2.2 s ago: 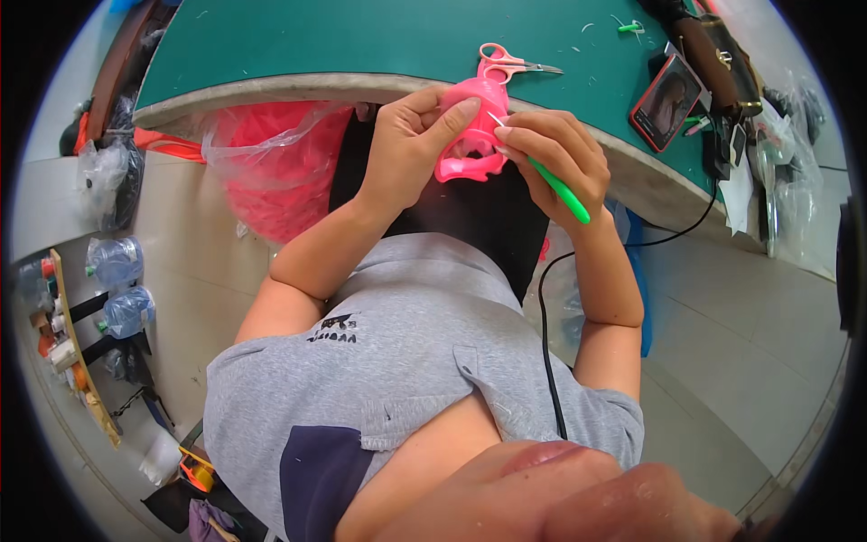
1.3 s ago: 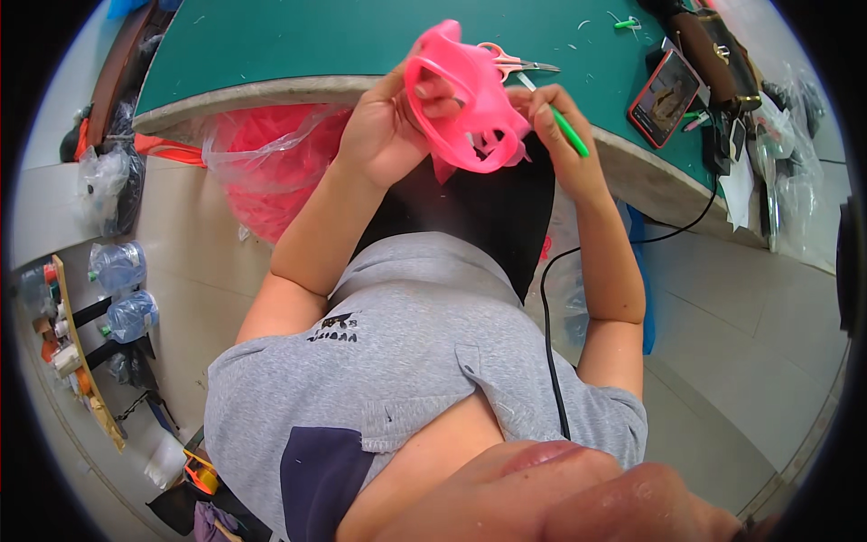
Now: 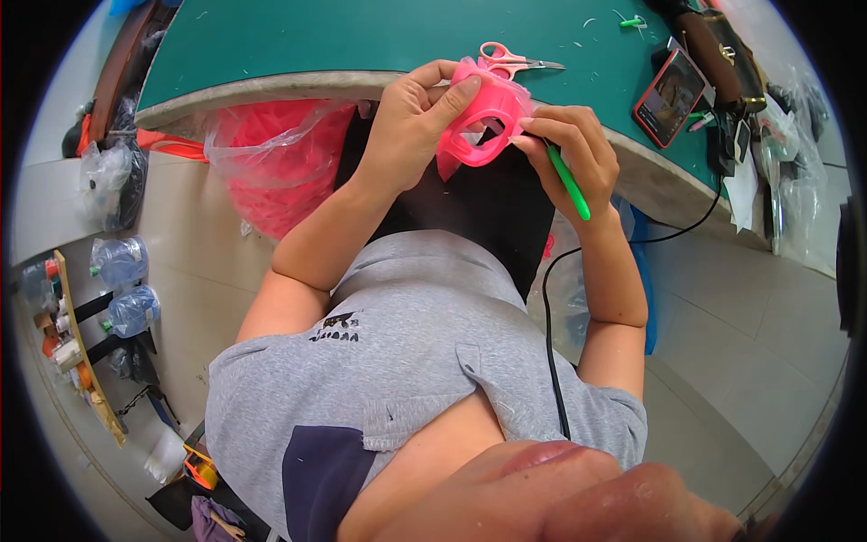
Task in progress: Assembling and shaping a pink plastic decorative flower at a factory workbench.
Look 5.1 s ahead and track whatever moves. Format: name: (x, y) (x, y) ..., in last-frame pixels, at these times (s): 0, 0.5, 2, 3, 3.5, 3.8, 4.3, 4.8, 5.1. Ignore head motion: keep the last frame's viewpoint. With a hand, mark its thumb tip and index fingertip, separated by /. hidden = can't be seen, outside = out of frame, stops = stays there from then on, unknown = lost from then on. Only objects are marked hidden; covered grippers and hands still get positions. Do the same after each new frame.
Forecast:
green-handled trimming knife: (592, 105) (600, 102) (747, 303) (650, 214) (570, 64) (606, 42) (591, 80) (597, 82) (595, 87)
small pink-handled scissors: (515, 62) (515, 62) (515, 62) (515, 62) (539, 42) (569, 26) stops
pink molded plastic frame: (484, 114) (492, 123) (736, 246) hidden hidden hidden hidden hidden hidden
pink plastic ribbon strip: (485, 64) (485, 64) (370, 40) (487, 109) (446, 100) (464, 145) hidden hidden hidden
left hand: (474, 75)/(484, 77) (462, 87)/(497, 79) (327, 39)/(323, 6) (457, 99)/(485, 90) (438, 102)/(431, 90) (451, 150)/(470, 132) (327, 123)/(326, 111) (296, 127)/(289, 118) (295, 119)/(275, 118)

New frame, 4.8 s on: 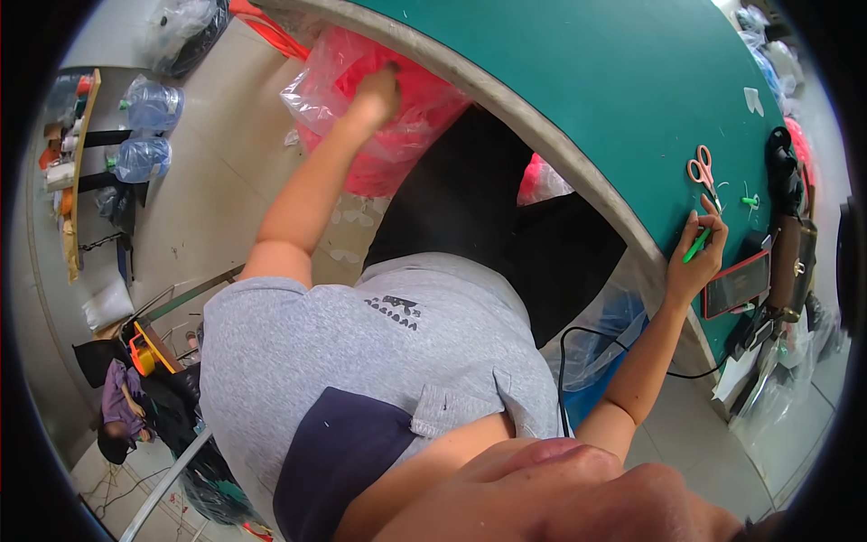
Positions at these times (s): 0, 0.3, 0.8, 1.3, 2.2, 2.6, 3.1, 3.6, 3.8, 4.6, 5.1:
green-handled trimming knife: (698, 243) (693, 245) (700, 243) (695, 245) (727, 312) (618, 269) (591, 266) (598, 280) (596, 273) (761, 320) (749, 450)
bunch of pink molded plastic pieces: hidden hidden (313, 115) (276, 161) (620, 176) (603, 194) (596, 201) (606, 203) (620, 207) (592, 183) (559, 159)
left hand: (411, 88)/(407, 73) (408, 75)/(388, 61) (285, 127)/(270, 112) (189, 185)/(185, 120) (430, 28)/(559, 49) (522, 117)/(585, 128) (527, 219)/(580, 171) (564, 244)/(591, 210) (566, 248)/(602, 186) (490, 115)/(537, 111) (445, 87)/(486, 80)
right hand: (697, 215)/(702, 222) (696, 218)/(700, 224) (703, 223)/(707, 227) (699, 224)/(703, 226) (722, 242)/(732, 265) (613, 209)/(632, 191) (562, 219)/(571, 203) (582, 228)/(594, 228) (594, 221)/(604, 223) (781, 291)/(780, 291) (760, 446)/(763, 435)

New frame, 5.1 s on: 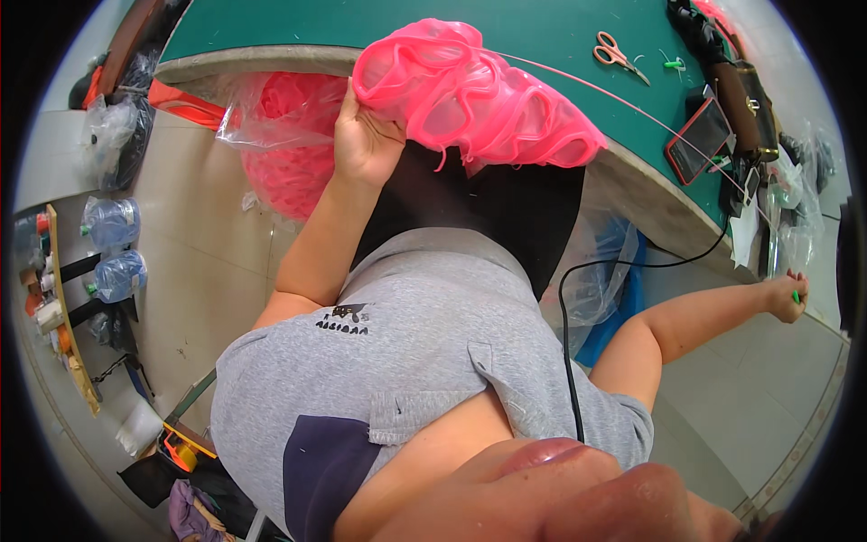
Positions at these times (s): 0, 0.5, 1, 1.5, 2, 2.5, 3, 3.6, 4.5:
green-handled trimming knife: (795, 295) (684, 234) (567, 183) (613, 176) (739, 189) (798, 305) (810, 354) (794, 309) (532, 199)
bunch of pink molded plastic pieces: (474, 98) (463, 125) (484, 154) (503, 192) (509, 178) (418, 174) (405, 145) (420, 150) (476, 190)
left hand: (350, 81)/(381, 60) (387, 92)/(440, 79) (441, 120)/(488, 119) (472, 140)/(507, 163) (442, 127)/(484, 145) (368, 109)/(393, 114) (319, 103)/(344, 94) (362, 102)/(393, 103) (466, 124)/(496, 139)
right hand: (804, 286)/(801, 275) (682, 184)/(682, 170) (522, 156)/(532, 146) (596, 122)/(605, 126) (738, 148)/(731, 144) (822, 258)/(818, 266) (816, 351)/(814, 347) (797, 284)/(798, 276) (500, 165)/(518, 159)

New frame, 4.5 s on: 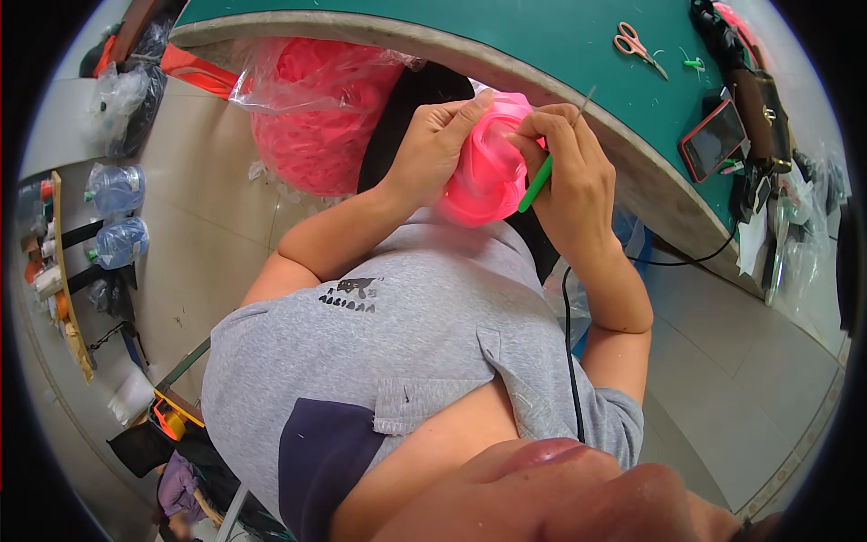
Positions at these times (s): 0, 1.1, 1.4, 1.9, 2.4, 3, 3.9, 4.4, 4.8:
green-handled trimming knife: (545, 172) (536, 264) (554, 273) (588, 188) (542, 178) (681, 140) (765, 209) (671, 130) (657, 55)
bunch of pink molded plastic pieces: (488, 160) (494, 159) (496, 160) (501, 153) (505, 150) (508, 149) (376, 113) (468, 152) (477, 161)
left hand: (482, 94)/(510, 112) (481, 94)/(504, 121) (487, 96)/(509, 124) (486, 93)/(514, 116) (488, 111)/(514, 129) (482, 109)/(514, 122) (328, 65)/(358, 54) (445, 95)/(481, 91) (464, 107)/(490, 110)
right hand: (514, 137)/(532, 131) (505, 246)/(505, 233) (516, 265)/(516, 249) (548, 156)/(570, 136) (535, 152)/(531, 133) (674, 95)/(666, 94) (763, 181)/(758, 169) (639, 82)/(619, 67) (654, 51)/(658, 43)

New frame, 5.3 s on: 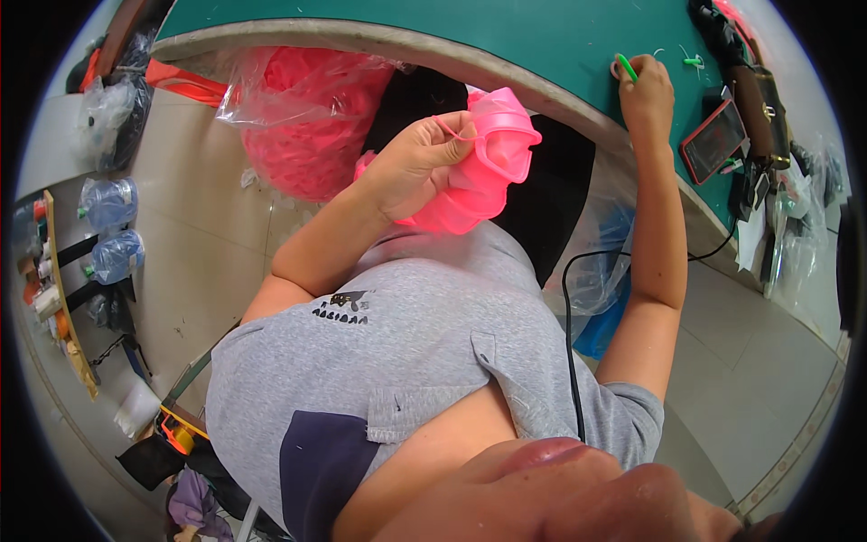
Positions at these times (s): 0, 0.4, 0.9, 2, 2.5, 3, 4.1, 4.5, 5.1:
green-handled trimming knife: (627, 68) (665, 99) (678, 111) (587, 200) (590, 200) (592, 206) stops
small pink-handled scissors: (619, 72) (660, 90) (664, 102) (561, 170) (567, 172) (568, 176) stops
bunch of pink molded plastic pieces: (477, 165) (469, 181) (471, 192) (472, 208) (478, 215) stops
left hand: (470, 128)/(491, 130) (469, 129)/(485, 126) (475, 133)/(488, 136) (489, 144)/(505, 159) (490, 153)/(513, 170) (490, 154)/(513, 172) (493, 154)/(516, 176) (490, 157)/(514, 177) (498, 160)/(517, 173)
right hand: (622, 59)/(632, 62) (656, 93)/(668, 90) (667, 108)/(670, 102) (595, 184)/(572, 144) (608, 183)/(578, 144) (609, 189)/(581, 148) (606, 188)/(581, 151) (601, 187)/(580, 149) (600, 193)/(581, 153)

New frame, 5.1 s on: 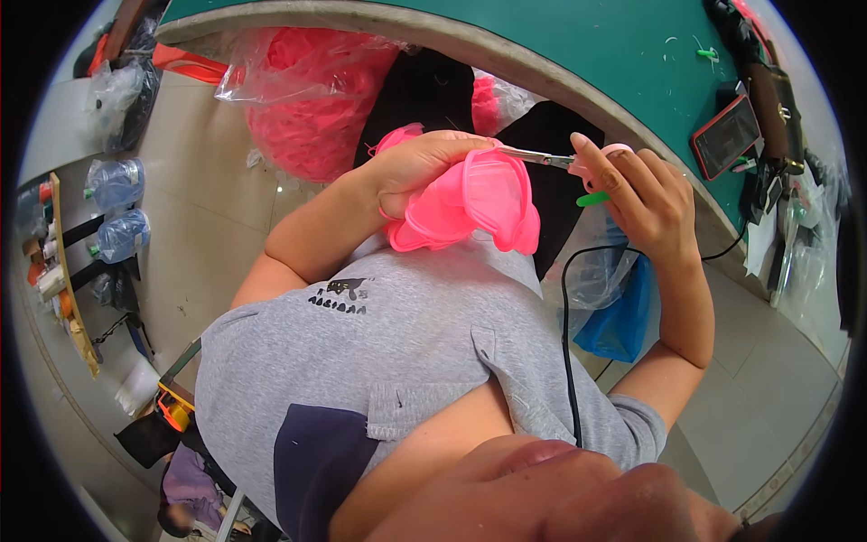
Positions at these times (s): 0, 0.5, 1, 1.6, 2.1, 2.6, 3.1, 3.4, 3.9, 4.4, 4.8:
green-handled trimming knife: (595, 198) (593, 203) (594, 200) (583, 200) (589, 202) (583, 203) (584, 200) (619, 161) (518, 111) (565, 96) (580, 173)
small pink-handled scissors: (569, 163) (567, 167) (567, 167) (556, 165) (563, 166) (556, 165) (554, 166) (577, 121) (496, 121) (544, 94) (557, 154)
left hand: (493, 139)/(514, 154) (494, 149)/(512, 164) (494, 148)/(510, 168) (496, 150)/(518, 169) (497, 146)/(520, 168) (494, 147)/(520, 169) (491, 151)/(515, 170) (498, 148)/(522, 170) (497, 135)/(526, 151) (490, 144)/(510, 161) (494, 150)/(519, 172)
right hand: (603, 179)/(582, 135) (604, 180)/(581, 138) (604, 180)/(582, 137) (593, 176)/(570, 134) (600, 178)/(578, 137) (590, 177)/(570, 136) (582, 175)/(567, 136) (584, 146)/(579, 112) (505, 132)/(494, 112) (568, 99)/(550, 60) (584, 156)/(557, 118)

